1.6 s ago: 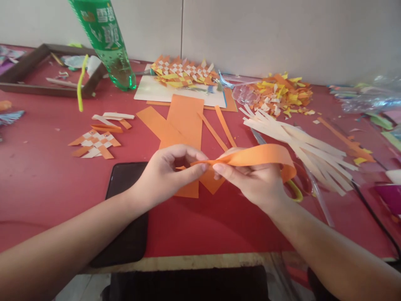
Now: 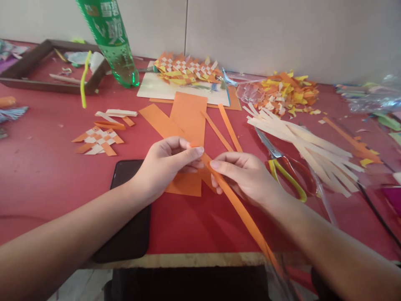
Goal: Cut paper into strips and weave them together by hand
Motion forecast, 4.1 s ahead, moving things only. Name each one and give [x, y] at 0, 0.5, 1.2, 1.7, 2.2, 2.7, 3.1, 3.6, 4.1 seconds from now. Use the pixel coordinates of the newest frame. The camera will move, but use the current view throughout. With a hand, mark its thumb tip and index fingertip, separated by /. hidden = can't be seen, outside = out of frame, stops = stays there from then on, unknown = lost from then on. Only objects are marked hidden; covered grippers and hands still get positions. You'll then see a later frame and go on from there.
long orange paper strip: [238, 207] [267, 201] [242, 143] [247, 146] [250, 134] [247, 128] [251, 121] [246, 120] [254, 127]
left hand: [205, 149]/[190, 154] [213, 176]/[215, 166] [215, 166]/[210, 170] [214, 167]/[211, 172] [213, 169]/[208, 173] [213, 173]/[208, 178] [214, 170]/[211, 180] [213, 172]/[207, 183] [214, 173]/[207, 185]
right hand: [210, 161]/[214, 173] [212, 166]/[216, 168] [215, 163]/[215, 166] [216, 163]/[214, 166] [218, 160]/[223, 166] [219, 161]/[227, 168] [220, 160]/[227, 165] [220, 157]/[230, 164] [217, 164]/[222, 169]

